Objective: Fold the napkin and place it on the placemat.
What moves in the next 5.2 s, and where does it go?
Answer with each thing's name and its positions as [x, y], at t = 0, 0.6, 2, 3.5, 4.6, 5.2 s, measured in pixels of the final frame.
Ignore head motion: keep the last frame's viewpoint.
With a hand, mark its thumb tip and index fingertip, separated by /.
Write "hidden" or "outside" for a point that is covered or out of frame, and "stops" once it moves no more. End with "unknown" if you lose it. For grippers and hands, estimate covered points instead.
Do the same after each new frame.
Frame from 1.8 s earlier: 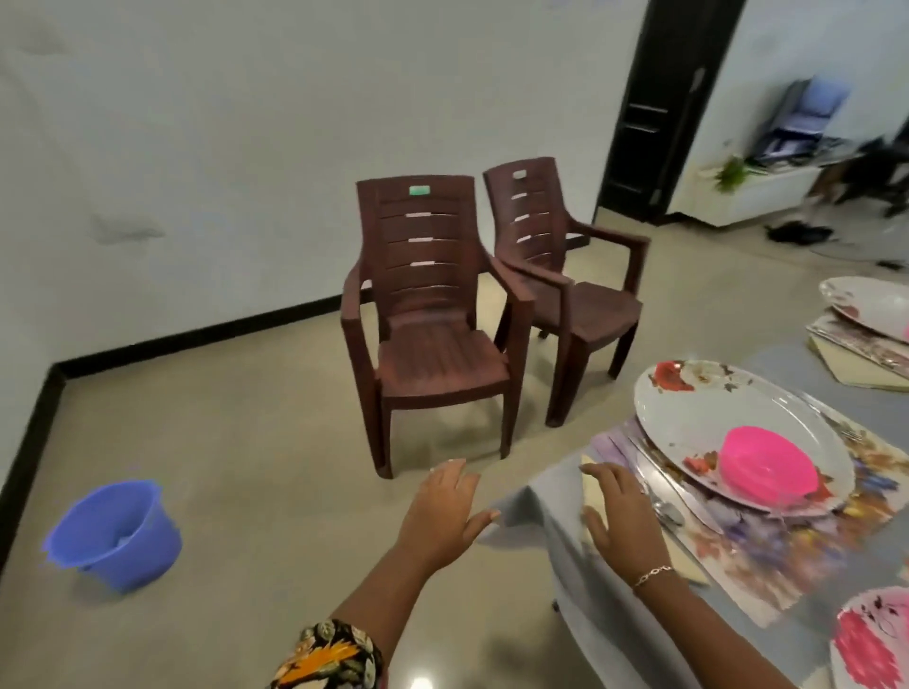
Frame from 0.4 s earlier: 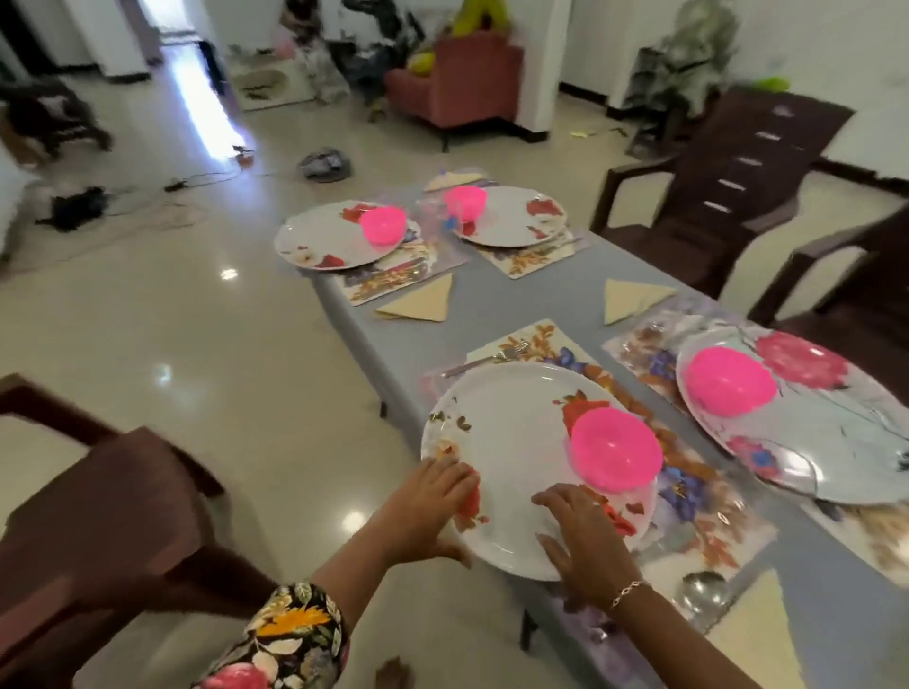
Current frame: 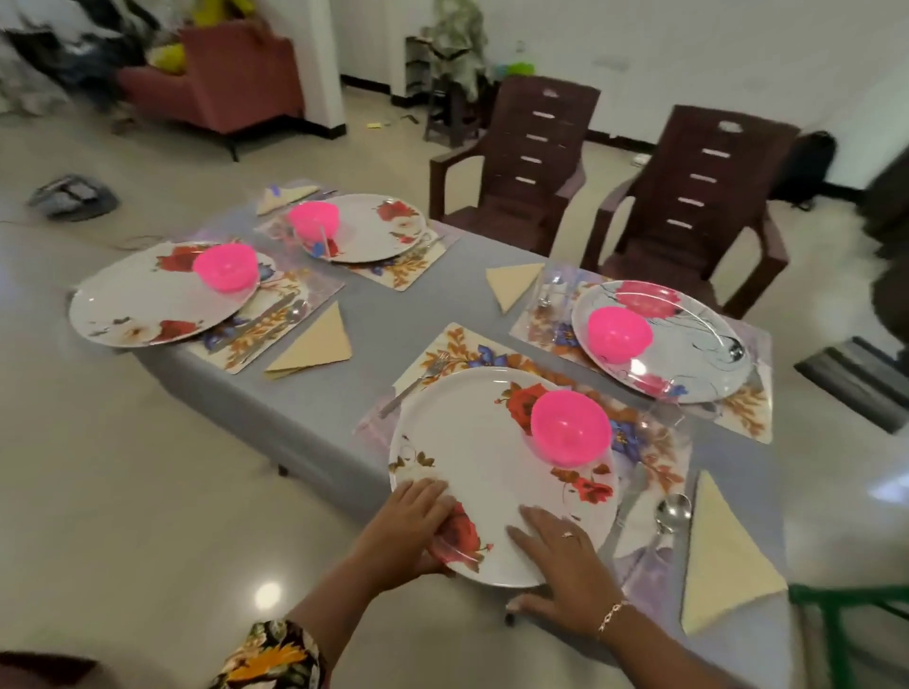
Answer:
left hand: [463, 576]/[455, 516] [453, 558]/[465, 478] [419, 488]/[403, 467] [432, 468]/[406, 469] [533, 465]/[528, 448] [568, 568]/[588, 525]
right hand: [501, 605]/[506, 542] [514, 578]/[521, 499] [536, 599]/[568, 557] [543, 527]/[562, 540] [671, 409]/[727, 407] [644, 560]/[662, 532]

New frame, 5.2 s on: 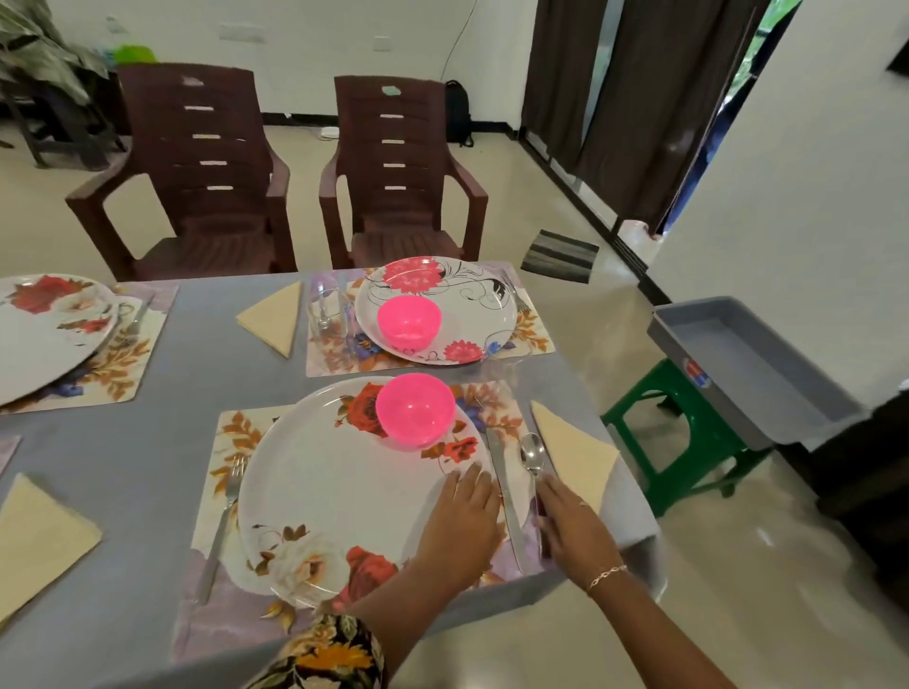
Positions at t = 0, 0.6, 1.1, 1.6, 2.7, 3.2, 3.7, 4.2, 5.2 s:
left hand: [490, 569]/[483, 517] [537, 544]/[514, 464] [533, 538]/[509, 480] [270, 548]/[268, 543] [232, 606]/[179, 577] [258, 624]/[217, 600] outside outside outside
right hand: [536, 511]/[534, 477] [535, 519]/[529, 459] [532, 549]/[528, 492] [362, 545]/[350, 527] [258, 636]/[251, 573] [213, 580]/[195, 532] outside outside outside

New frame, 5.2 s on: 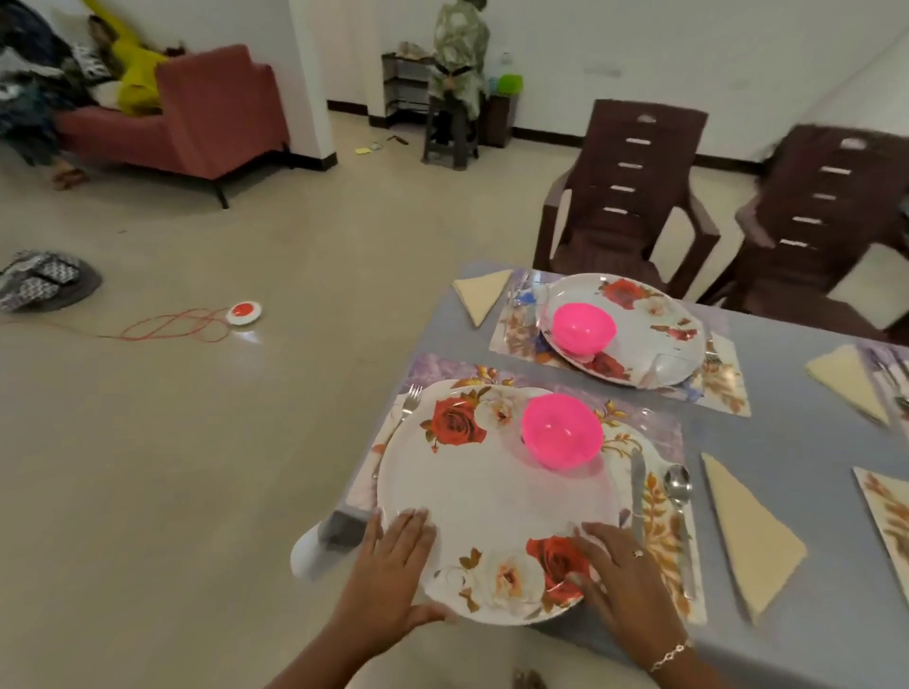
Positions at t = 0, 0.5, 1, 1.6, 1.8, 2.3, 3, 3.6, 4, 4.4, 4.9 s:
left hand: [459, 606]/[421, 560] [475, 547]/[440, 516] [470, 532]/[417, 492] [427, 580]/[417, 524] [425, 576]/[418, 519] [449, 539]/[422, 526] [464, 502]/[439, 545] [560, 432]/[558, 400] [578, 436]/[574, 411] [623, 467]/[613, 441] [619, 553]/[626, 518]
right hand: [577, 561]/[574, 537] [585, 573]/[593, 539] [597, 645]/[604, 588] [564, 666]/[583, 589] [565, 678]/[584, 597] outside/[580, 615] [590, 551]/[594, 556] [674, 440]/[712, 418] [658, 408]/[696, 380] [769, 514]/[759, 487] [653, 535]/[681, 509]

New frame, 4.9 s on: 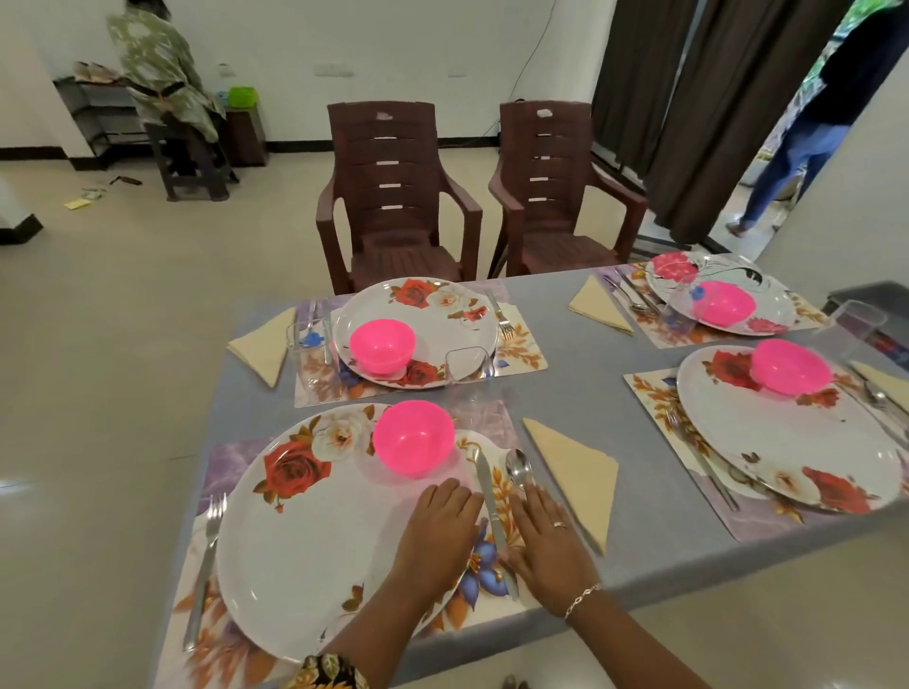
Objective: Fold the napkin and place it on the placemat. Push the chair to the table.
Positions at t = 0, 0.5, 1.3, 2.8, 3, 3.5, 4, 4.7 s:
left hand: [484, 557]/[478, 520] [468, 587]/[460, 538] [454, 583]/[438, 542] [906, 621]/[892, 590] outside outside outside outside
right hand: [502, 525]/[518, 483] [477, 533]/[483, 512] [487, 539]/[491, 485] outside outside outside outside outside

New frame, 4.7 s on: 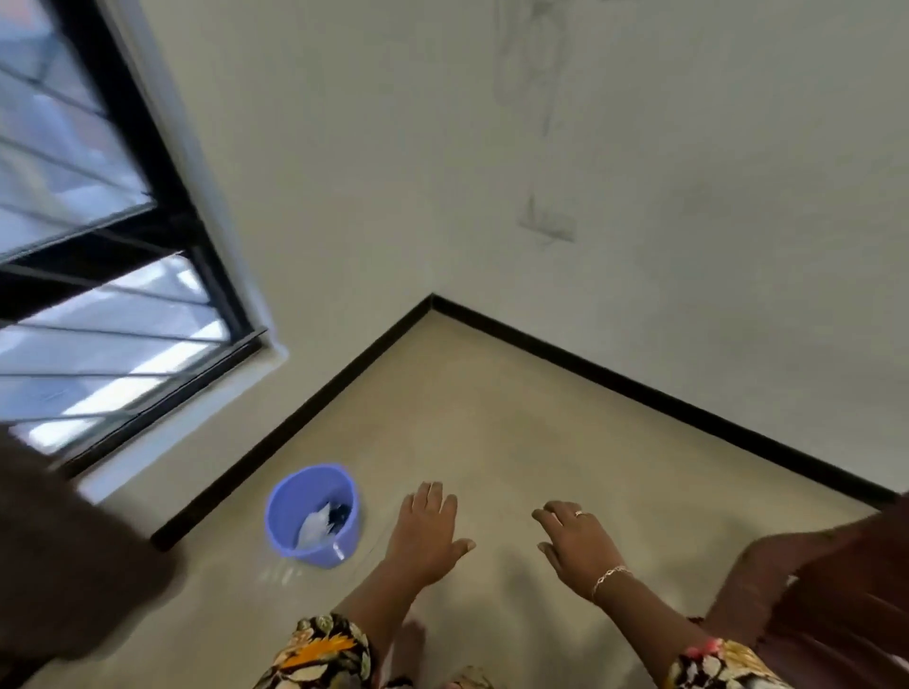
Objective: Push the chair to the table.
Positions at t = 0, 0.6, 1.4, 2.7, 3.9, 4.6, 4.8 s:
brown plastic armchair: [831, 597] [831, 597] [831, 597] outside outside outside outside
left hand: [472, 532]/[453, 484] [611, 383]/[611, 358] outside outside outside outside outside
right hand: [546, 588]/[536, 530] [662, 413]/[672, 393] outside outside outside outside outside

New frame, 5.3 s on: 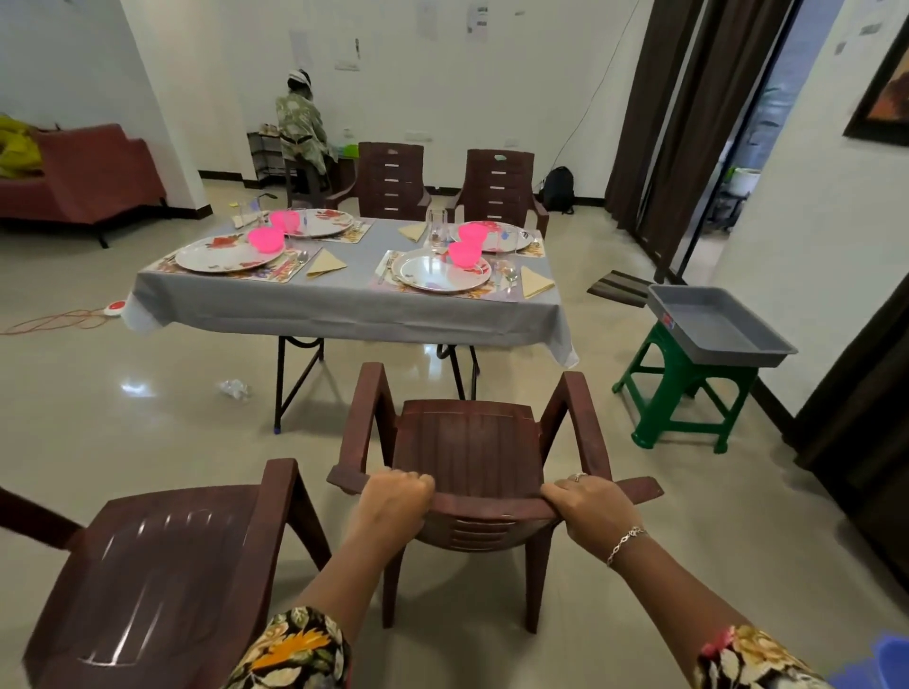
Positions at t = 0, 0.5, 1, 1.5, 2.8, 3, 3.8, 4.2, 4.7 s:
brown plastic armchair: [472, 476] [463, 431] [461, 416] [461, 407] [472, 431] stops
brown plastic armchair: [149, 590] [149, 590] [149, 590] [149, 590] [149, 590] [149, 590] outside outside outside
left hand: [420, 495]/[420, 490] [413, 430]/[412, 426] [415, 454]/[412, 433] [411, 413]/[409, 407] [304, 594]/[303, 513] outside/[136, 596] outside outside outside
right hand: [569, 530]/[549, 513] [536, 465]/[521, 446] [526, 448]/[514, 429] [528, 437]/[516, 418] [456, 619]/[427, 565] outside/[304, 645] outside outside outside

